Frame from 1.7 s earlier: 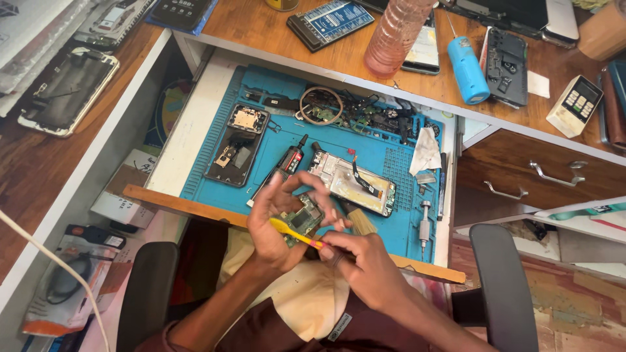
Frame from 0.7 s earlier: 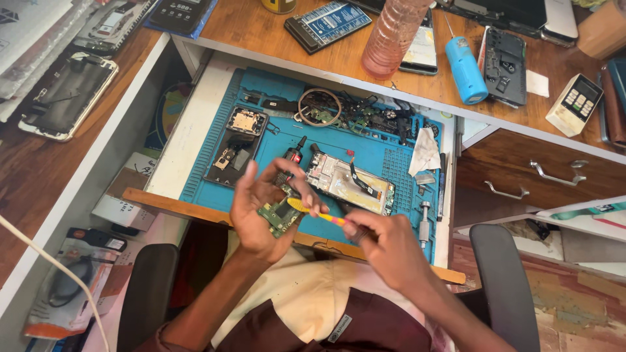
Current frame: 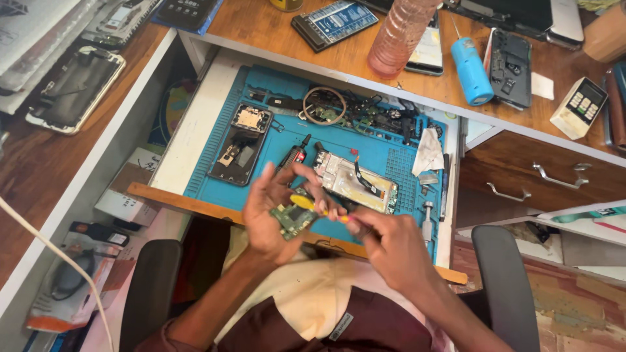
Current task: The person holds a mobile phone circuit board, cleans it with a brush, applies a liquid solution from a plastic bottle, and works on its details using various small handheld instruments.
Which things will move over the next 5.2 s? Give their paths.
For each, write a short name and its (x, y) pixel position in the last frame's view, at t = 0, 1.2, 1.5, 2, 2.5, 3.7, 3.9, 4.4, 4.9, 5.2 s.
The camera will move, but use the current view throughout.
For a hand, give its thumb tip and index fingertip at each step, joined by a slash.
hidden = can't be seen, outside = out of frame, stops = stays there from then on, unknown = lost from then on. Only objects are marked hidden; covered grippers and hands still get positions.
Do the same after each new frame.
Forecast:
yellow and pink toothbrush: (335, 214) (334, 220) (323, 231) (338, 216) (316, 241) (312, 243) (330, 220) (320, 234) (329, 224) (324, 227)
right hand: (352, 230)/(349, 224) (347, 229)/(343, 218) (340, 238)/(338, 236) (350, 228)/(348, 223) (333, 243)/(331, 242) (323, 247)/(329, 250) (334, 236)/(338, 239) (330, 240)/(336, 247) (333, 240)/(341, 253) (332, 241)/(333, 257)

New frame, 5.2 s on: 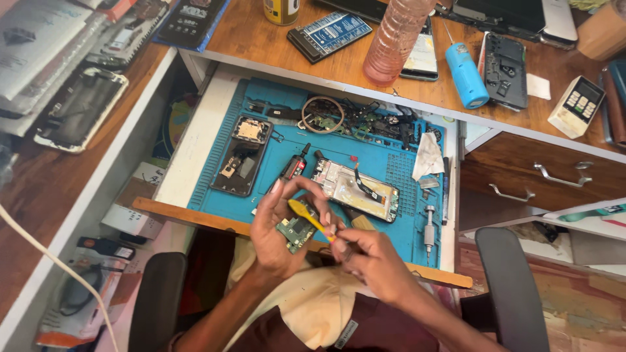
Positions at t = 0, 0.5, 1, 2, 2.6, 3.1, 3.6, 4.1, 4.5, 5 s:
green phone circuit board: (296, 229) (293, 225) (296, 226) (300, 225) (289, 222) (307, 217) (326, 209) (331, 212) (316, 197) (298, 189)
yellow and pink toothbrush: (326, 232) (321, 233) (322, 238) (320, 248) (324, 242) (373, 231) (358, 223) (368, 198) (404, 162) (417, 37)
left hand: (274, 180)/(316, 196) (263, 177)/(301, 185) (274, 179)/(315, 195) (273, 176)/(315, 191) (261, 173)/(303, 184) (300, 190)/(313, 168) (303, 188)/(329, 181) (309, 179)/(355, 190) (289, 164)/(338, 171) (269, 159)/(314, 166)
right hand: (334, 246)/(335, 262) (334, 250)/(341, 265) (331, 250)/(340, 269) (335, 258)/(342, 273) (334, 259)/(340, 272) (337, 255)/(352, 221) (343, 233)/(344, 221) (354, 217)/(348, 213) (400, 180)/(386, 179) (394, 46)/(384, 33)

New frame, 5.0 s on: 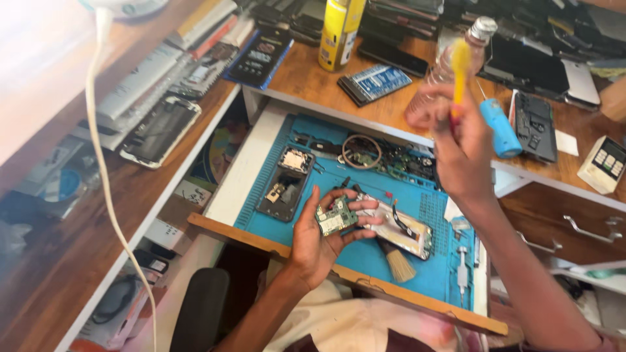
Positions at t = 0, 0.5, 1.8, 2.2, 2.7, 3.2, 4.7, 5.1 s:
green phone circuit board: (335, 216) (328, 227) (346, 258) (349, 262) (349, 259) (353, 262) (350, 248) (348, 246)
yellow and pink toothbrush: (457, 98) hidden (441, 245) (407, 255) (394, 252) (396, 254) (432, 261) (414, 258)
plastic bottle of pink liquid: (446, 76) (446, 76) (389, 177) (367, 181) (360, 182) (361, 183) (382, 192) (377, 186)
left hand: (311, 186)/(351, 196) (298, 184)/(345, 213) (317, 206)/(374, 232) (317, 206)/(376, 207) (314, 207)/(373, 261) (317, 212)/(375, 260) (304, 206)/(382, 218) (312, 204)/(381, 221)
right hand: (438, 103)/(427, 91) (447, 31)/(464, 31) (394, 177)/(394, 167) (388, 198)/(381, 187) (382, 194)/(370, 185) (385, 195)/(372, 185) (395, 205)/(401, 189) (390, 201)/(393, 187)

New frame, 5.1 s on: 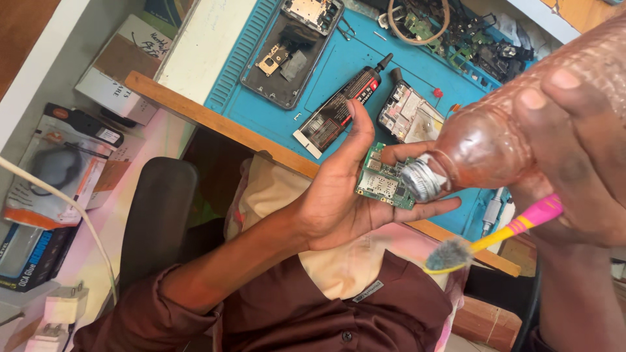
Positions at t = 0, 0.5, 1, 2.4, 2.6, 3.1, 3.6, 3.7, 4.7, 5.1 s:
green phone circuit board: (388, 180) (386, 183) (384, 174) (374, 160) (373, 160) (367, 165) (370, 167) (375, 173) (376, 181) (380, 187)
yellow and pink toothbrush: (506, 233) (458, 218) (483, 217) (538, 184) (512, 201) (466, 223) (510, 227) outside (466, 246) (463, 241)
plastic bottle of pink liquid: (543, 108) (513, 100) (526, 97) (587, 86) (581, 94) (548, 106) (526, 124) (594, 116) (554, 113) (552, 114)
left hand: (347, 101)/(448, 151) (353, 97)/(458, 133) (349, 94)/(447, 135) (331, 85)/(436, 121) (332, 83)/(440, 122) (329, 80)/(439, 106) (338, 78)/(454, 103) (338, 75)/(462, 103) (345, 94)/(447, 103) (348, 100)/(448, 114)
right hand: (489, 127)/(522, 106) (504, 131)/(479, 96) (508, 124)/(497, 101) (525, 108)/(559, 72) (525, 116)/(547, 83) (506, 149)/(482, 105) (480, 144)/(508, 88) (500, 130)/(570, 78) (507, 156)/(480, 114) (502, 154)/(483, 108)

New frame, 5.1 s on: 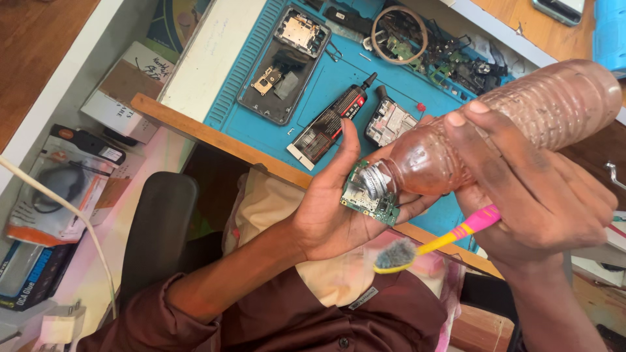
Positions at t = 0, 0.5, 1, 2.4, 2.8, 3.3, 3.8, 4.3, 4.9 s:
green phone circuit board: (371, 195) (366, 194) (356, 183) (361, 176) (364, 181) (356, 172) (347, 169) (350, 173) (345, 163)
yellow and pink toothbrush: (445, 240) outside outside (385, 192) (384, 192) (377, 182) (380, 184) (415, 203) (375, 198)
plastic bottle of pink liquid: (499, 125) (594, 93) outside outside stops
left hand: (340, 118)/(428, 129) (334, 110)/(434, 127) (322, 92)/(433, 112) (327, 94)/(442, 131) (336, 100)/(448, 147) (320, 93)/(433, 124) (304, 93)/(425, 118) (308, 81)/(440, 120) (302, 91)/(421, 114)
right hand: (474, 161)/(455, 123) (501, 130)/(560, 89) outside (438, 233)/(396, 189) (429, 229)/(397, 195) (419, 220)/(376, 175) (411, 224)/(374, 178) (425, 225)/(418, 184) (380, 233)/(363, 192)

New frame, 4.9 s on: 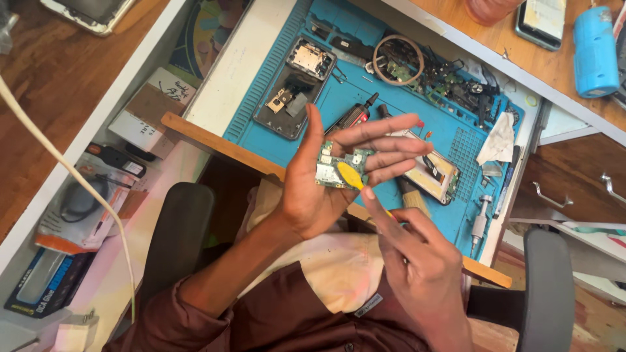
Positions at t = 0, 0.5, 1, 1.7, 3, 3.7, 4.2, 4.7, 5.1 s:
green phone circuit board: (342, 166) (332, 163) (321, 160) (326, 161) (324, 157) (321, 159) (332, 165) (336, 172) (325, 169)
yellow and pink toothbrush: (372, 198) (354, 192) (350, 188) (317, 193) (343, 179) (311, 198) (364, 171) (368, 174) (348, 185)
left hand: (302, 103)/(409, 120) (291, 105)/(388, 117) (277, 103)/(374, 117) (291, 107)/(381, 115) (295, 107)/(365, 110) (281, 106)/(357, 99) (301, 109)/(378, 118) (314, 113)/(396, 95) (328, 126)/(377, 84)
right hand: (377, 231)/(360, 192) (366, 223)/(348, 185) (365, 220)/(352, 180) (334, 230)/(326, 191) (355, 218)/(350, 174) (326, 236)/(319, 202) (364, 204)/(367, 168) (363, 210)/(374, 171) (352, 230)/(354, 184)

